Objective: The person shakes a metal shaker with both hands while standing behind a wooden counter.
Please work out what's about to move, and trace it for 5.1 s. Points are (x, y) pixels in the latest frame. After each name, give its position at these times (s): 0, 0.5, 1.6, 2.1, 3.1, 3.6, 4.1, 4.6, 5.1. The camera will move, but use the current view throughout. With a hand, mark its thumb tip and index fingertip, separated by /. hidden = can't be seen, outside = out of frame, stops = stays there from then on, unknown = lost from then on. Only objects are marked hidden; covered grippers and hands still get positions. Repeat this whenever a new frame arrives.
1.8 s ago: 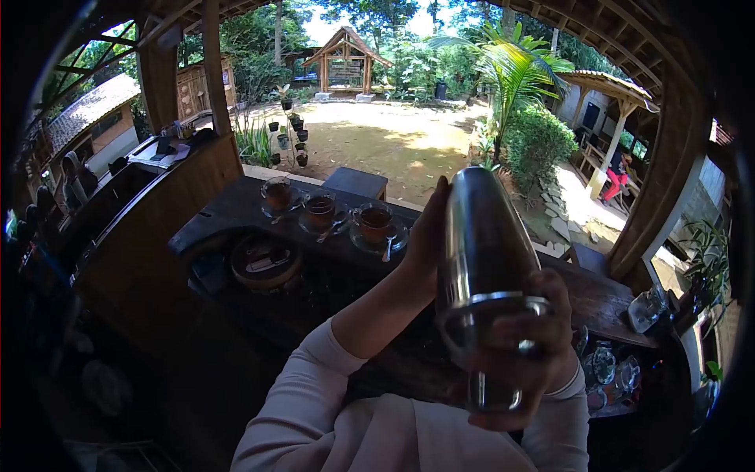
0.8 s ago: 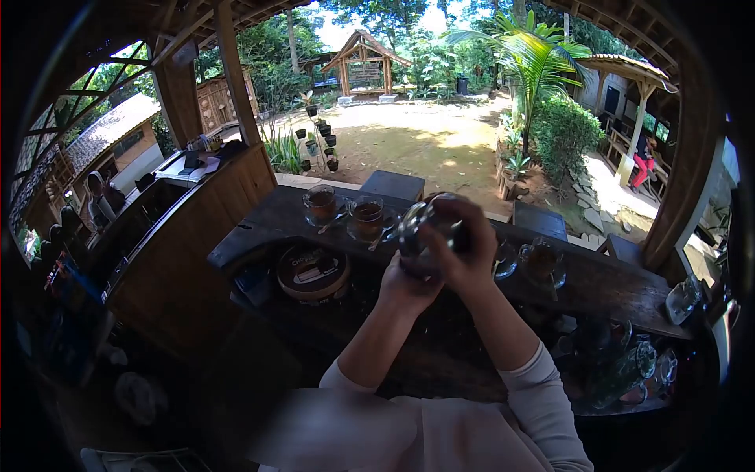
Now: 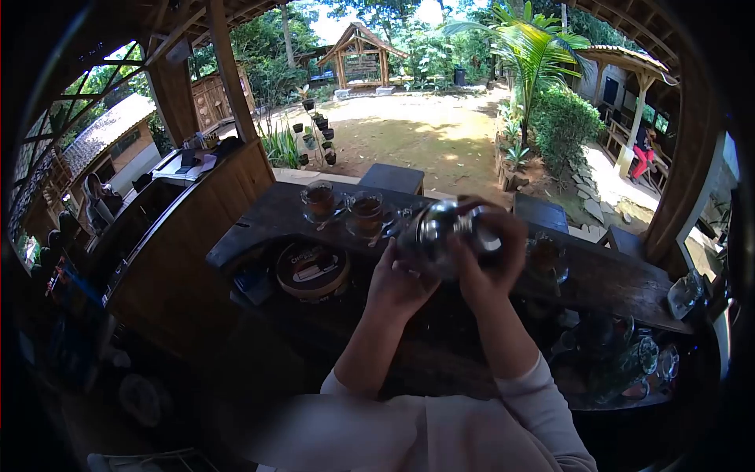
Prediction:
stainless steel cocktail shaker: (441, 240) (449, 329) (488, 283) (525, 313) (688, 330) (713, 357) hidden (699, 391) (626, 281)
left hand: (394, 243)/(420, 234) (387, 248)/(440, 228) (438, 255)/(461, 239) (486, 211)/(520, 204) (676, 278)/(688, 290) (705, 287)/(710, 307) unknown
right hand: (452, 241)/(477, 223) (465, 443)/(478, 459) (509, 307)/(547, 283) (525, 425)/(527, 433) unknown

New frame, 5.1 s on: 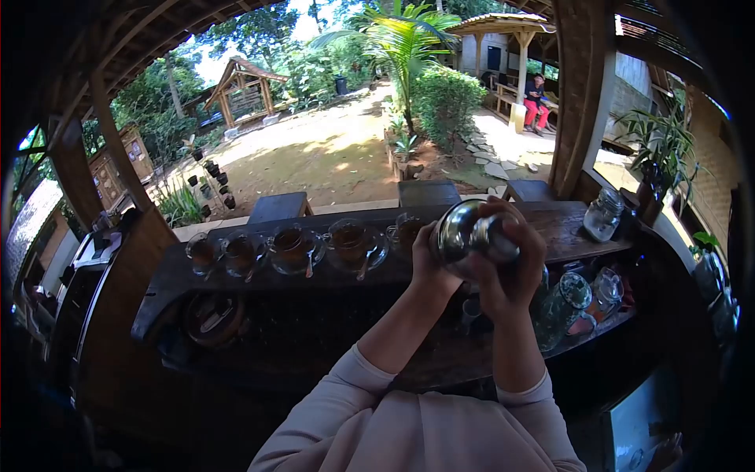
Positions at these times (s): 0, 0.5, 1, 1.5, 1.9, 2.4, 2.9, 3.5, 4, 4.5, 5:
stainless steel cocktail shaker: (472, 236) (324, 264) (253, 362) (216, 412) (218, 382) (235, 361) (230, 330) (280, 324) (426, 253) (535, 236) (620, 218)
left hand: (435, 220)/(461, 213) (294, 259)/(312, 235) (202, 300)/(212, 278) (149, 360)/(151, 342) (164, 317)/(170, 299) (189, 318)/(195, 299) (242, 335)/(229, 318) (234, 243)/(255, 230) (342, 172)/(372, 160) (479, 171)/(502, 172) (558, 166)/(577, 175)
right hand: (468, 264)/(501, 235) (317, 289)/(324, 252) (286, 419)/(269, 427) (279, 455)/outside (272, 441)/(259, 454) (267, 408)/(262, 421) (227, 361)/(207, 332) (331, 425)/(331, 440) (435, 337)/(500, 330) (550, 276)/(612, 254) (666, 270)/(692, 236)

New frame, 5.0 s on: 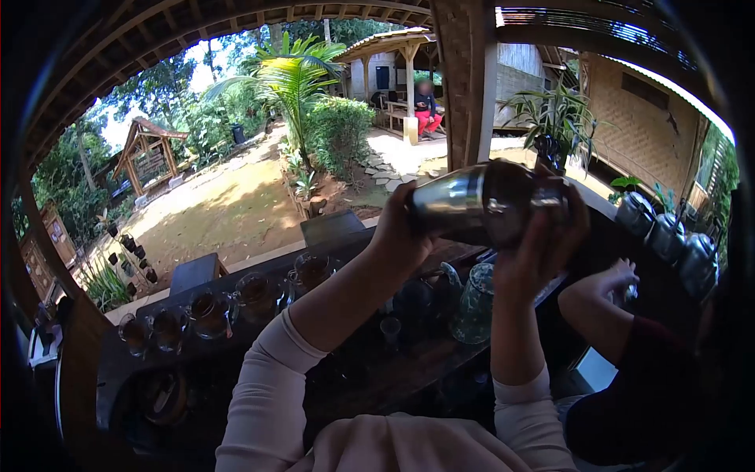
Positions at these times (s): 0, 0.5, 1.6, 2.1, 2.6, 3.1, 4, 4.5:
stainless steel cocktail shaker: (486, 205) (543, 248) (539, 235) (498, 317) (487, 250) (508, 216) (350, 346) (233, 410)
left hand: (416, 175)/(441, 177) (441, 129)/(465, 133) (458, 159)/(493, 161) (399, 124)/(449, 115) (423, 168)/(449, 165) (440, 169)/(467, 166) (308, 252)/(326, 244) (185, 328)/(186, 328)
right hand: (541, 240)/(571, 195) (586, 292)/(603, 212) (571, 291)/(649, 280) (494, 359)/(604, 354) (477, 292)/(562, 257) (519, 313)/(615, 268) (318, 407)/(322, 428) (255, 458)/(248, 460)

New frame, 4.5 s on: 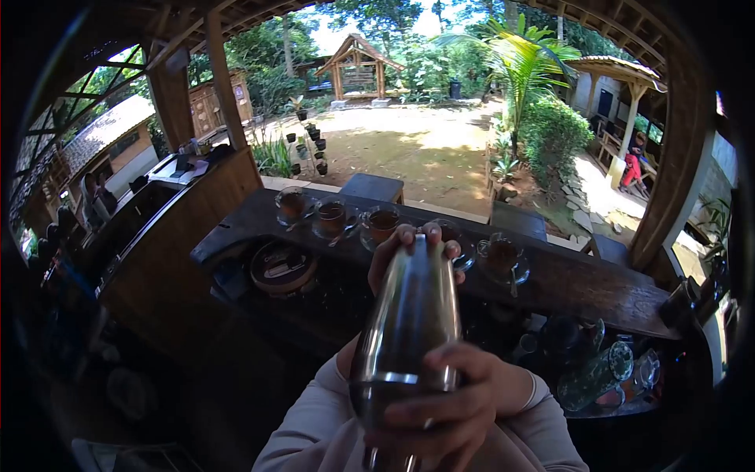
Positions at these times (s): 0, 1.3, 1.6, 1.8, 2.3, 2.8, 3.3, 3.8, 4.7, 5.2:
stainless steel cocktail shaker: (410, 342) (323, 334) (332, 320) (339, 308) (353, 294) (363, 319) (458, 320) (596, 288) (709, 329) (684, 402)
left hand: (396, 237)/(405, 238) (310, 254)/(311, 250) (322, 270)/(335, 263) (343, 270)/(337, 270) (341, 273)/(340, 264) (352, 251)/(368, 244) (452, 234)/(469, 238) (573, 232)/(587, 242) (687, 234)/(695, 246) (704, 270)/(716, 284)
right hand: (399, 399)/(404, 403) (332, 412)/(319, 427) (347, 371)/(351, 362) (345, 351)/(339, 348) (345, 339)/(337, 329) (376, 393)/(369, 386) (449, 382)/(457, 386) (592, 327)/(640, 332) unknown

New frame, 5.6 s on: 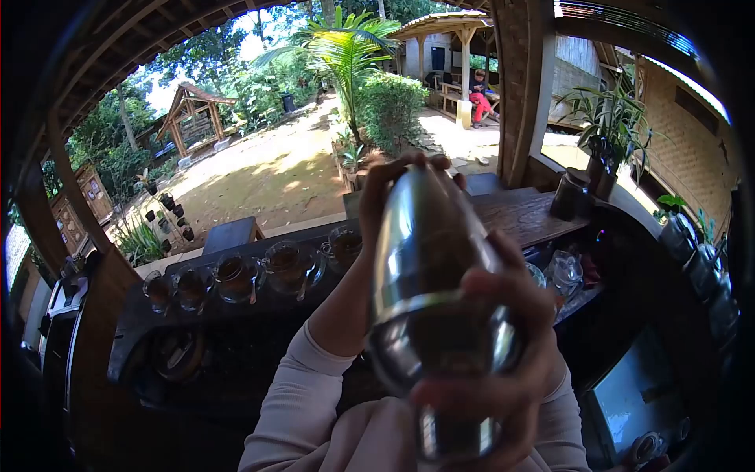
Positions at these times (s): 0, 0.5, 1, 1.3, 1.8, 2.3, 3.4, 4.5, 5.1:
stainless steel cocktail shaker: (439, 295) (270, 311) (235, 281) (197, 361) (207, 298) (231, 346) (183, 330) (226, 302) (414, 276)
left hand: (391, 171)/(420, 163) (231, 237)/(251, 219) (225, 280)/(234, 267) (177, 294)/(182, 284) (204, 297)/(203, 286) (215, 293)/(214, 282) (182, 343)/(184, 325) (189, 262)/(199, 254) (335, 140)/(372, 147)
right hand: (458, 350)/(500, 357) (277, 376)/(272, 388) (221, 327)/(209, 296) (222, 412)/(197, 416) (214, 350)/(190, 321) (239, 393)/(207, 381) (187, 379)/(163, 341) (243, 360)/(227, 329) (397, 347)/(480, 249)

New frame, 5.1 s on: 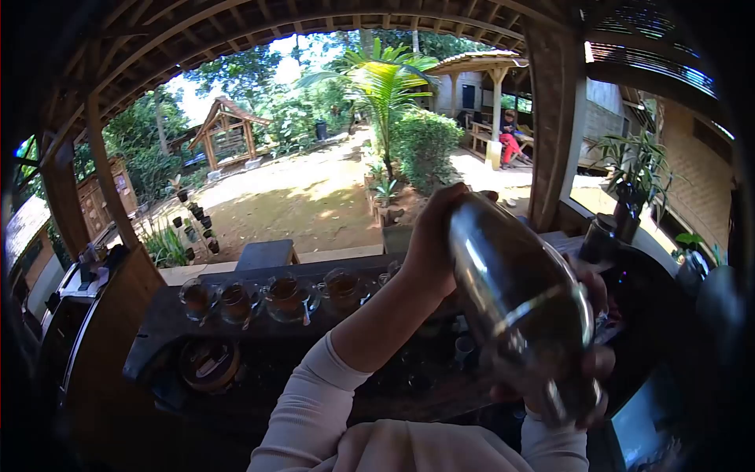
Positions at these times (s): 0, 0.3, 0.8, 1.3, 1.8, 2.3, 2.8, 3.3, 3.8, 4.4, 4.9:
stainless steel cocktail shaker: (521, 301) (597, 232) (633, 278) (615, 160) (612, 261) (461, 282) (327, 284) (289, 385) (263, 390) (282, 330) (283, 394)
left hand: (449, 185)/(478, 196) (523, 170)/(551, 179) (595, 132)/(624, 155) (552, 125)/(575, 130) (510, 154)/(542, 157) (377, 229)/(402, 216) (297, 282)/(313, 269) (247, 309)/(257, 297) (227, 312)/(236, 308) (273, 317)/(289, 307) (253, 306)/(269, 294)
right hand: (511, 354)/(580, 279) (573, 259)/(653, 221) (629, 220)/(696, 225) (633, 181)/(684, 164) (626, 289)/(663, 199) (463, 339)/(498, 254) (319, 330)/(321, 276) (312, 439)/(299, 452) (290, 445)/(274, 463) (275, 373)/(267, 335) (316, 460)/(301, 471)

